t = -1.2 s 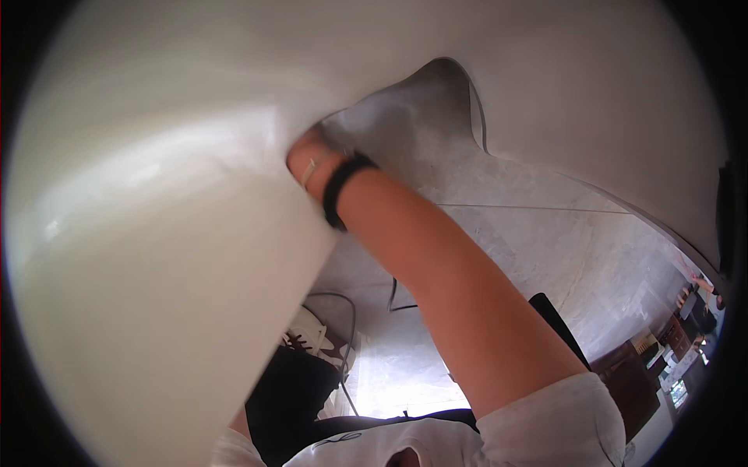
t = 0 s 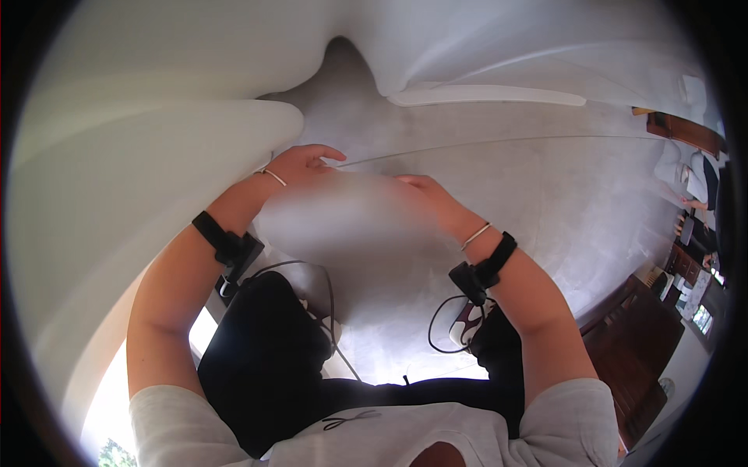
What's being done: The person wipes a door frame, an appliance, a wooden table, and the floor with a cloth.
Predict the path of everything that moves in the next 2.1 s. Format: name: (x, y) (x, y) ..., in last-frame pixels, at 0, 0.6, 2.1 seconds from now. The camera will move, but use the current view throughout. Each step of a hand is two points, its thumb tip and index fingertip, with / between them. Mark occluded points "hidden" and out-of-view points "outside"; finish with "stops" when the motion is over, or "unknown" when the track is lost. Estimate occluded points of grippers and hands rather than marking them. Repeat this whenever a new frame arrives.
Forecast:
white cloth: (360, 187) (399, 172) (421, 114)
left hand: (332, 170)/(342, 163) (369, 210)/(387, 183) (401, 155)/(410, 122)
right hand: (395, 195)/(380, 190) (421, 206)/(412, 184) (425, 153)/(427, 124)

